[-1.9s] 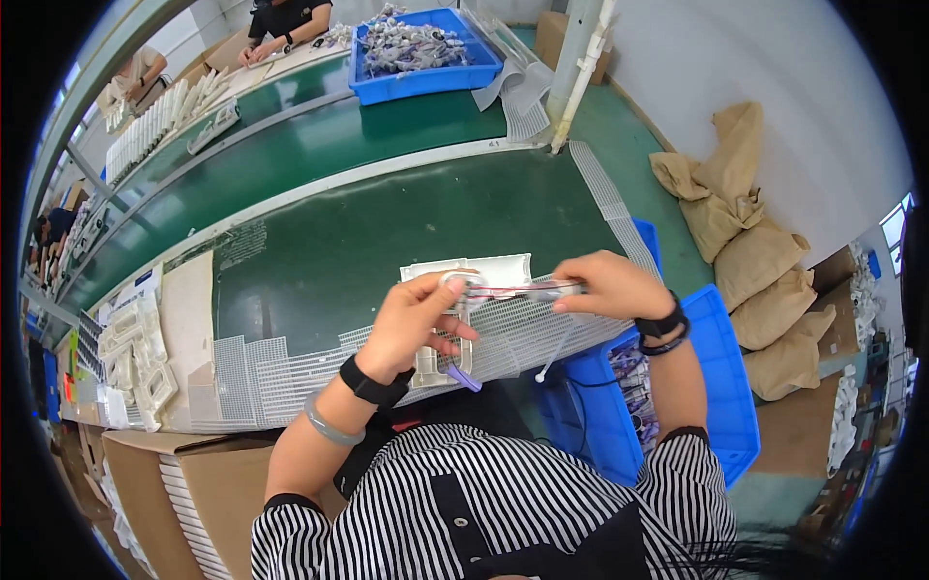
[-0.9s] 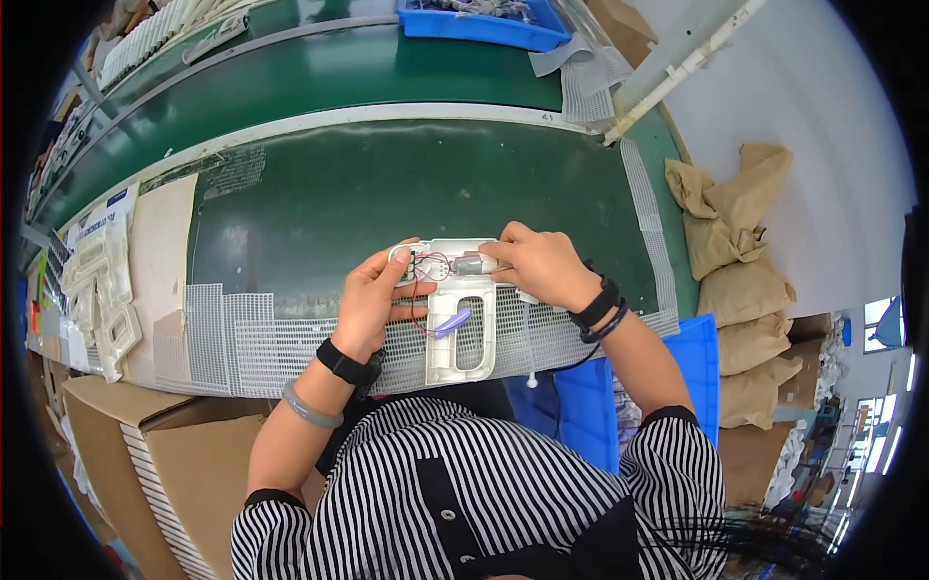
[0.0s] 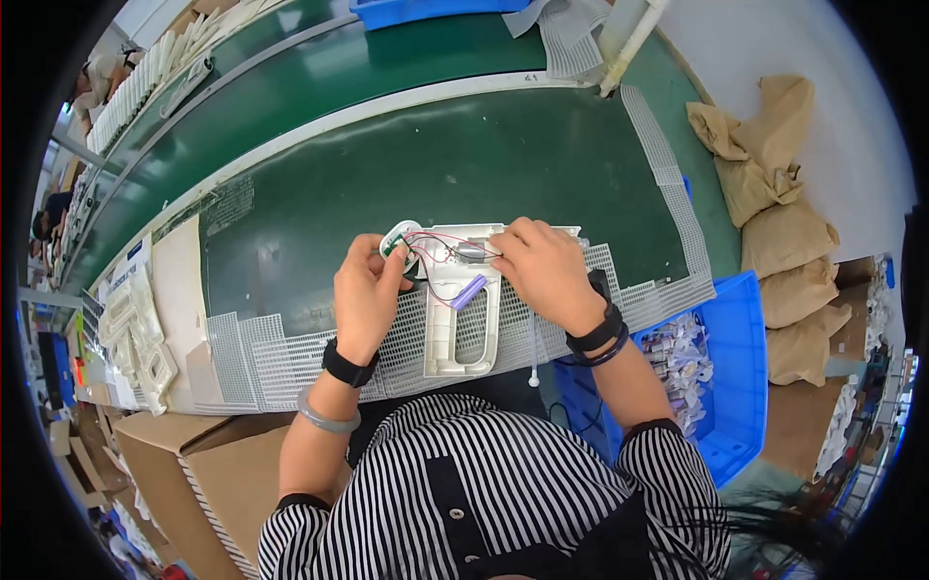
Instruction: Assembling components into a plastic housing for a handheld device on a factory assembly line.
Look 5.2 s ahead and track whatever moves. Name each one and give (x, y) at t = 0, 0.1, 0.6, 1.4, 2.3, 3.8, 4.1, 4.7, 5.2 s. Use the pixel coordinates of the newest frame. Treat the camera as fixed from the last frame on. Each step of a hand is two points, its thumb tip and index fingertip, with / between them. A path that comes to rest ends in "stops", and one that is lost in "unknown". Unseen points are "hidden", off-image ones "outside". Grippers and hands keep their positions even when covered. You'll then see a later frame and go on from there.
wired motor and pump assembly with purple battery and tube: (470, 252) (470, 253) (467, 253) (466, 253) (469, 256) (454, 261) (453, 260) (451, 263) (479, 259)
left hand: (403, 252)/(395, 251) (404, 264)/(391, 257) (403, 263)/(386, 251) (411, 264)/(395, 227) (447, 312)/(437, 267) (450, 340)/(440, 308) (443, 339)/(437, 303) (443, 330)/(439, 295) (433, 333)/(429, 290)
right hand: (496, 263)/(501, 250) (494, 264)/(499, 250) (489, 264)/(498, 254) (491, 263)/(495, 254) (490, 268)/(496, 259) (458, 284)/(452, 276) (452, 281)/(449, 275) (454, 280)/(456, 279) (591, 304)/(596, 273)

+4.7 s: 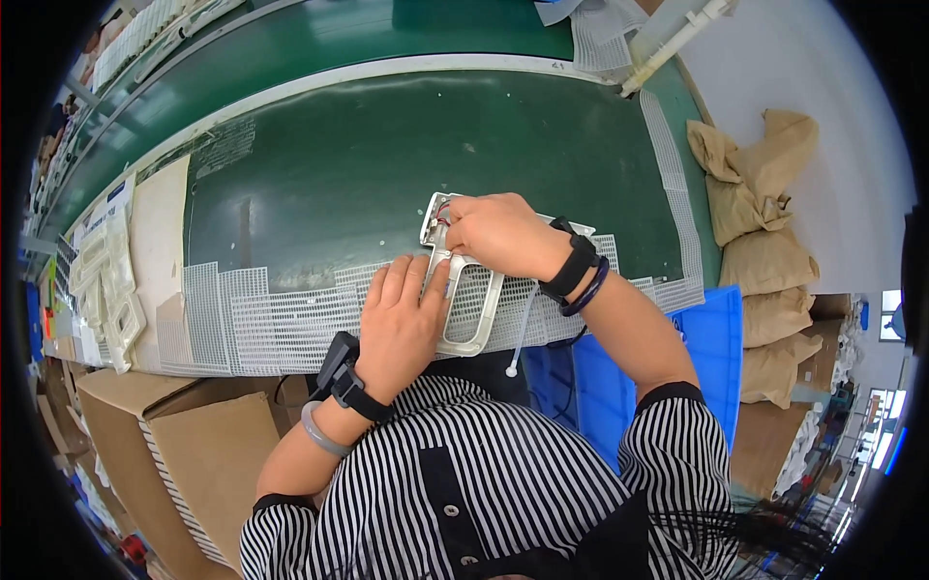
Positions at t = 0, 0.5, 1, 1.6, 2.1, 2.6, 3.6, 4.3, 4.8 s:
white plastic gun-shaped housing half: (467, 265) (487, 251) (498, 263) (492, 244) (498, 253) (493, 248) stops
wired motor and pump assembly with purple battery and tube: (459, 232) (492, 230) (520, 254) (504, 233) (512, 234) (505, 229) (497, 232) (486, 236) (496, 234)
left hand: (442, 300)/(443, 262) (435, 301)/(437, 255) (531, 260)/(554, 250) (524, 310)/(531, 308) (542, 243)/(545, 235) (546, 213)/(541, 206) (566, 240)/(561, 223) (565, 242)/(560, 226) (543, 269)/(554, 199)
right hand: (459, 249)/(459, 249) (598, 288)/(605, 259) (572, 297)/(583, 279) (515, 377)/(513, 365) (529, 370)/(520, 357) (593, 242)/(585, 231) (580, 257)/(588, 207) (578, 247)/(583, 213) (575, 255)/(585, 216)

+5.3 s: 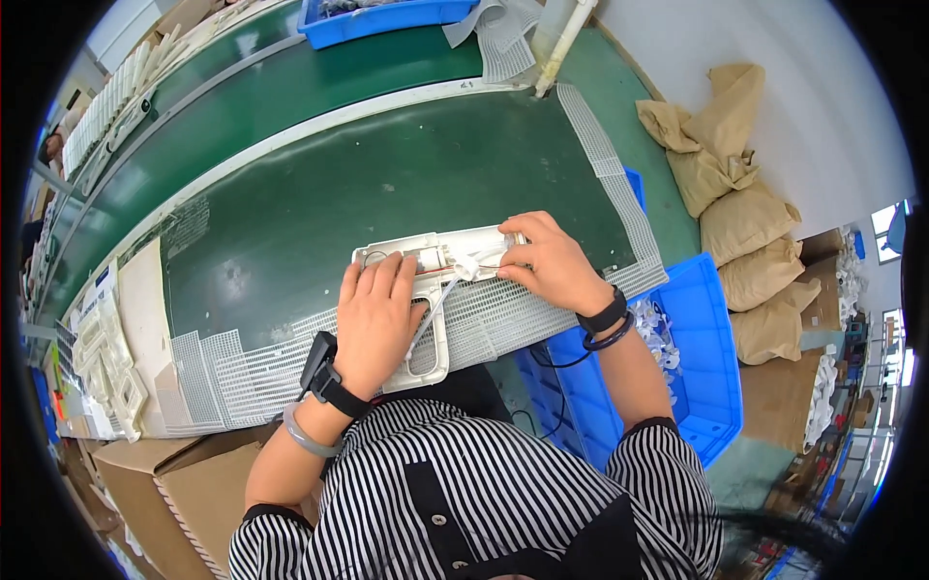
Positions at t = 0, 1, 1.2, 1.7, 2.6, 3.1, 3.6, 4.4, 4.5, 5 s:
left hand: (417, 306)/(410, 259) (410, 316)/(407, 287) (409, 317)/(408, 286) (413, 318)/(410, 287) (404, 320)/(409, 288) (397, 304)/(409, 282) (465, 286)/(476, 273) (471, 285)/(479, 265) (466, 289)/(480, 260) (387, 328)/(392, 298)
right hand: (502, 275)/(508, 264) (505, 266)/(508, 259) (503, 270)/(506, 263) (503, 266)/(497, 261) (497, 287)/(502, 273) (487, 291)/(494, 270) (492, 284)/(492, 270) (498, 284)/(497, 269) (500, 284)/(497, 269) (485, 288)/(480, 276)

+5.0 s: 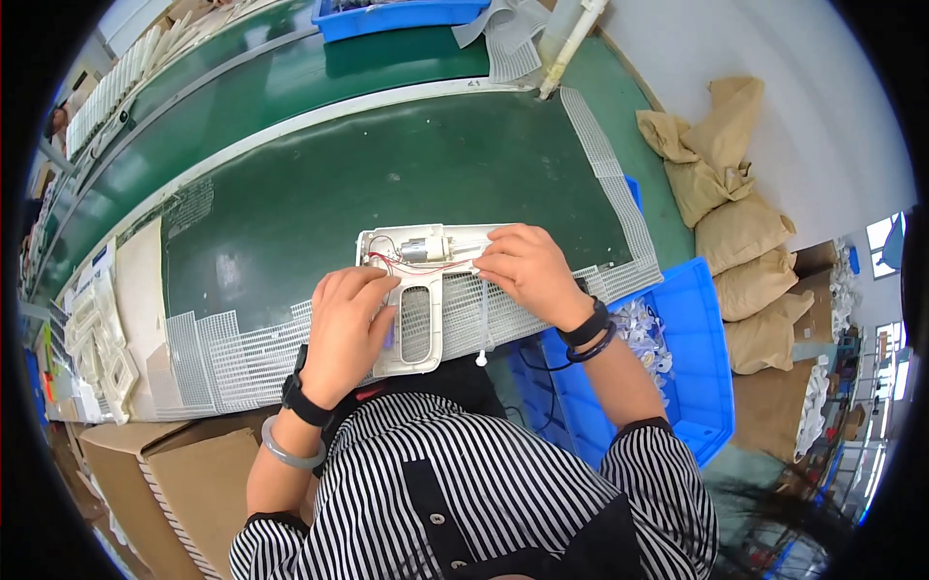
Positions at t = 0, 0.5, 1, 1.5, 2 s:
left hand: (386, 312)/(393, 282) (314, 349)/(311, 326) (320, 366)/(319, 346) (327, 362)/(325, 344) (316, 370)/(314, 350)
right hand: (484, 278)/(480, 266) (495, 224)/(482, 204) (447, 254)/(439, 229) (442, 236)/(444, 218) (438, 240)/(438, 241)

